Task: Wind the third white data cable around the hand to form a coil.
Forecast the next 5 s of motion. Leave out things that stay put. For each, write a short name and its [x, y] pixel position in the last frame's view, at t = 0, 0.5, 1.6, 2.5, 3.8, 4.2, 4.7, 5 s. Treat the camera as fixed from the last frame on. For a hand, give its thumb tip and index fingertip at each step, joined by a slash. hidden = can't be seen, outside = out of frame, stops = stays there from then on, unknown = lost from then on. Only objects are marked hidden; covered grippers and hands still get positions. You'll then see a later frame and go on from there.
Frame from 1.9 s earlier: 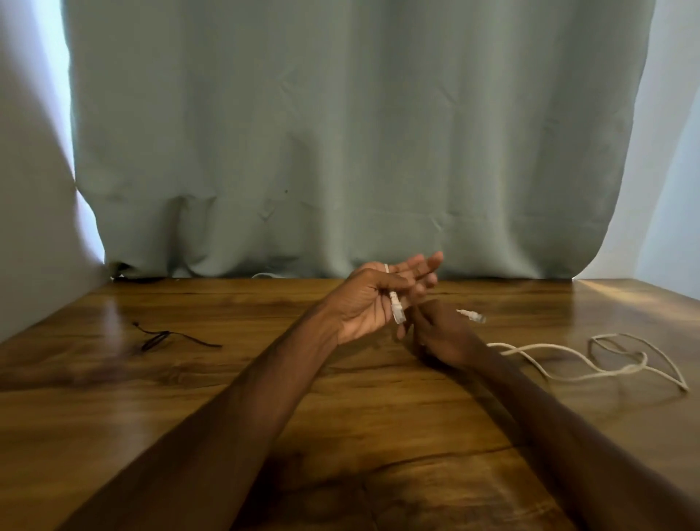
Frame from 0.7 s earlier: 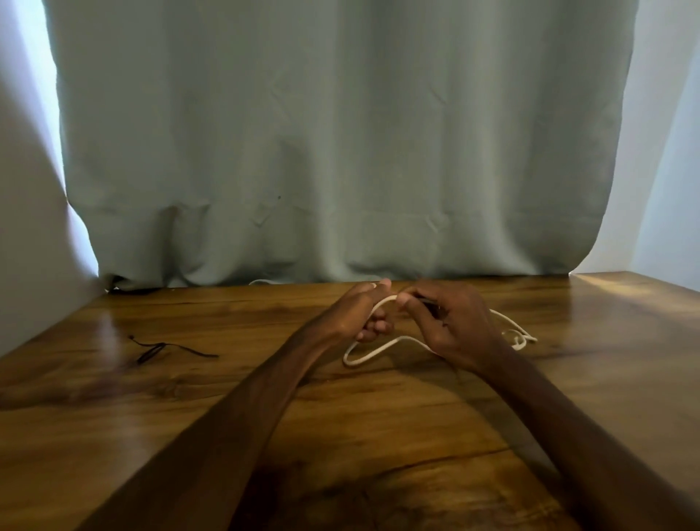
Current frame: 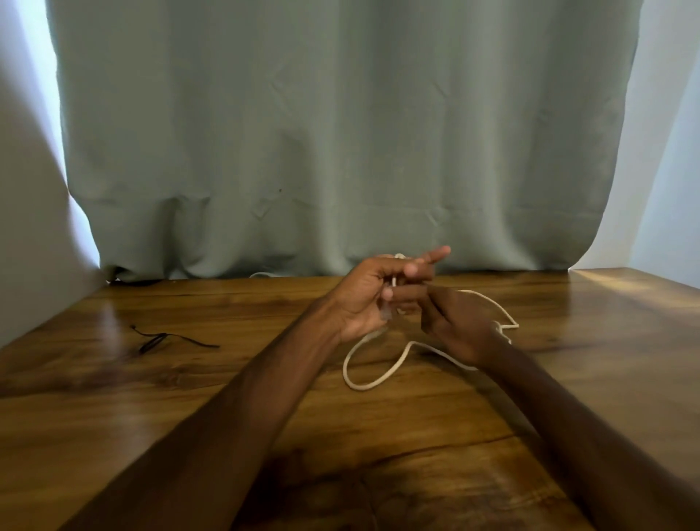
white data cable: [402, 350] [381, 330] [478, 407] [369, 317] [424, 328] [396, 355] [346, 318] [341, 279]
left hand: [424, 273]/[449, 263] [368, 272]/[379, 260] [431, 278]/[405, 313] [336, 228]/[338, 222] [415, 254]/[440, 263] [393, 239]/[404, 242] [344, 255]/[359, 245] [332, 270]/[327, 303]
right hand: [413, 289]/[410, 312] [368, 335]/[374, 340] [416, 293]/[417, 289] [366, 329]/[355, 328] [425, 266]/[408, 269] [378, 310]/[371, 332] [363, 334]/[351, 335] [342, 256]/[352, 251]

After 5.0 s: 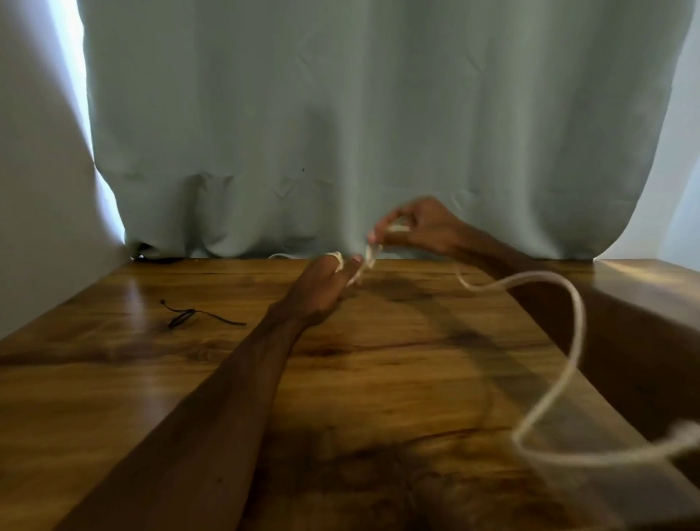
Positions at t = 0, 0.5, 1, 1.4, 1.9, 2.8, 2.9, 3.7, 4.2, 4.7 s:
white data cable: [367, 261] [331, 261] [327, 263] [372, 280] [401, 297] [309, 255] [314, 259] [339, 270] [364, 281] [353, 260]
left hand: [358, 251]/[352, 285] [336, 261]/[338, 283] [340, 266]/[340, 285] [392, 305]/[378, 314] [427, 269]/[389, 272] [307, 230]/[311, 221] [313, 233]/[316, 228] [343, 232]/[357, 271] [381, 237]/[381, 279] [367, 232]/[391, 239]
right hand: [371, 237]/[380, 232] [364, 251]/[340, 253] [347, 235]/[351, 269] [385, 229]/[375, 236] [402, 229]/[397, 239] [336, 267]/[360, 301] [341, 260]/[365, 296] [353, 247]/[351, 262] [375, 243]/[365, 247] [370, 273]/[365, 287]

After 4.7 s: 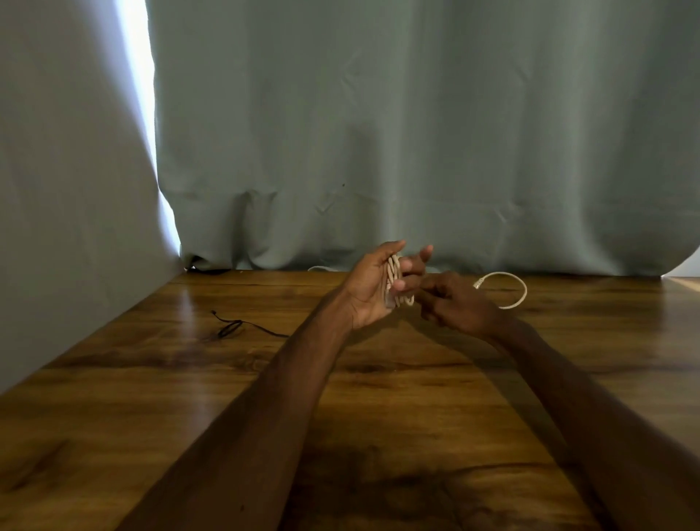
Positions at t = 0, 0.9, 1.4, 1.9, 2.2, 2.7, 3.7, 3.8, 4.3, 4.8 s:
white data cable: [394, 276] [372, 281] [392, 284] [422, 282] [428, 287] [410, 281] [387, 287] [401, 283] [396, 270] [384, 259]
left hand: [409, 248]/[434, 256] [376, 261]/[382, 262] [400, 248]/[420, 280] [442, 261]/[425, 283] [444, 250]/[437, 290] [420, 245]/[422, 273] [403, 256]/[417, 292] [415, 243]/[424, 292] [396, 231]/[394, 270] [378, 221]/[385, 254]
right hand: [411, 289]/[405, 304] [398, 296]/[392, 304] [413, 264]/[402, 259] [451, 257]/[431, 263] [468, 240]/[451, 231] [429, 285]/[426, 301] [417, 248]/[414, 254] [426, 243]/[422, 248] [413, 273]/[392, 270] [394, 294]/[378, 291]

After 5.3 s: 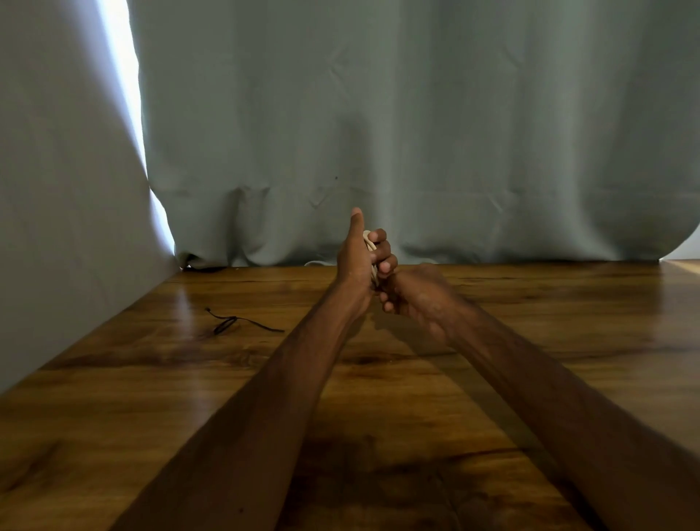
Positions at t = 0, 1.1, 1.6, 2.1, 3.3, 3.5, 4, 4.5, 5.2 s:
white data cable: [372, 250] [359, 260] [362, 264] [348, 262] [366, 290] [373, 292] [383, 311] [384, 304] [418, 297]
left hand: [357, 212]/[376, 246] [343, 214]/[363, 243] [346, 217]/[361, 245] [325, 222]/[338, 237] [376, 239]/[399, 269] [377, 235]/[408, 281] [395, 245]/[419, 302] [375, 234]/[404, 280] [400, 230]/[419, 270]
right hand: [379, 276]/[375, 286] [375, 289]/[381, 265] [381, 288]/[377, 291] [384, 286]/[382, 283] [370, 283]/[374, 268] [367, 290]/[370, 256] [376, 284]/[367, 283] [382, 271]/[367, 269] [417, 250]/[414, 280]

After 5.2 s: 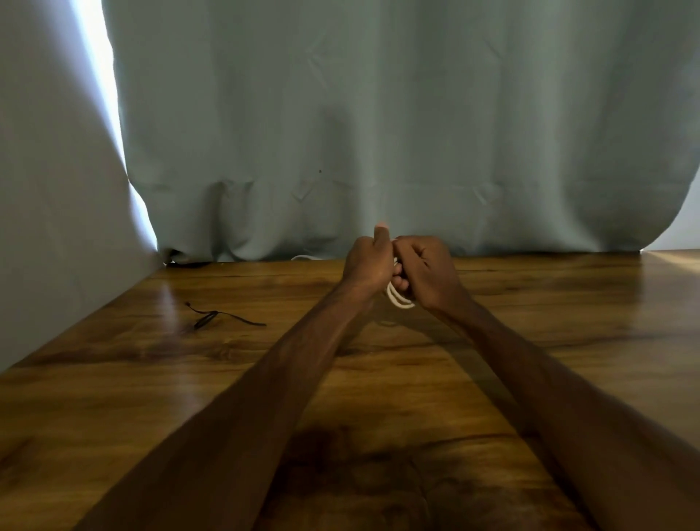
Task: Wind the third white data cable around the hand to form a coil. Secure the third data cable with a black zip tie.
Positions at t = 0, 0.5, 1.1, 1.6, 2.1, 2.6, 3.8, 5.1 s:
white data cable: [398, 289] [427, 266] [386, 280] [336, 282] [345, 279] [355, 290] [177, 245] [217, 271]
black zip tie: [217, 313] [217, 313] [217, 313] [217, 313] [217, 313] [217, 313] [207, 315] [231, 307]
left hand: [380, 222]/[399, 262] [419, 230]/[429, 263] [372, 240]/[387, 279] [319, 238]/[322, 270] [325, 235]/[339, 278] [347, 243]/[356, 285] [141, 217]/[172, 239] [202, 243]/[212, 274]
right hand: [397, 242]/[394, 273] [440, 225]/[438, 258] [397, 240]/[380, 256] [339, 258]/[336, 253] [364, 248]/[358, 253] [358, 234]/[349, 284] [215, 320]/[215, 323] [246, 293]/[240, 302]

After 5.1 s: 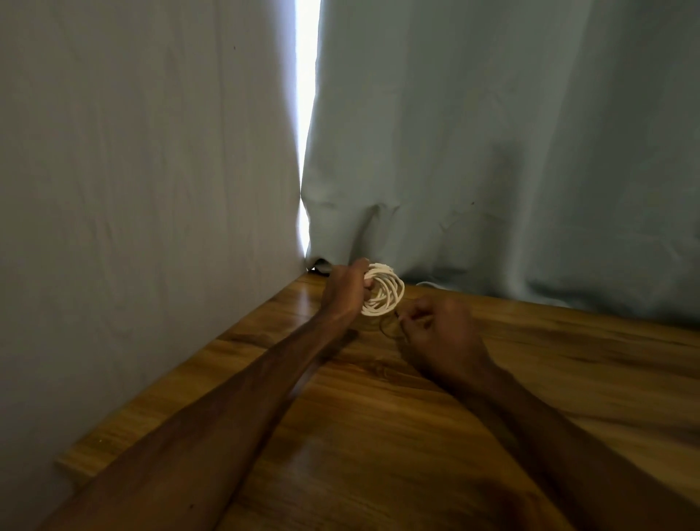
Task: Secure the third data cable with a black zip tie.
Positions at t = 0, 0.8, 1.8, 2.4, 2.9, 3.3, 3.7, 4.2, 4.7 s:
white data cable: [381, 289] [403, 315] [415, 307] [414, 294] [421, 298] [424, 298] [417, 306] stops
black zip tie: [389, 326] [415, 320] [409, 357] [410, 331] [411, 343] [412, 342] [407, 344] [410, 341] [414, 345]
left hand: [370, 261]/[378, 292] [391, 281]/[401, 304] [392, 280]/[400, 297] [394, 271]/[399, 290] [403, 271]/[410, 287] [408, 274]/[412, 281] [408, 277]/[413, 285] [420, 283]/[418, 287] [416, 278]/[413, 280]
right hand: [405, 315]/[399, 323] [410, 303]/[404, 297] [415, 326]/[407, 342] [413, 310]/[400, 305] [418, 311]/[407, 314] [418, 306]/[406, 310] [419, 314]/[405, 316] [424, 315]/[409, 320] [421, 311]/[407, 322]

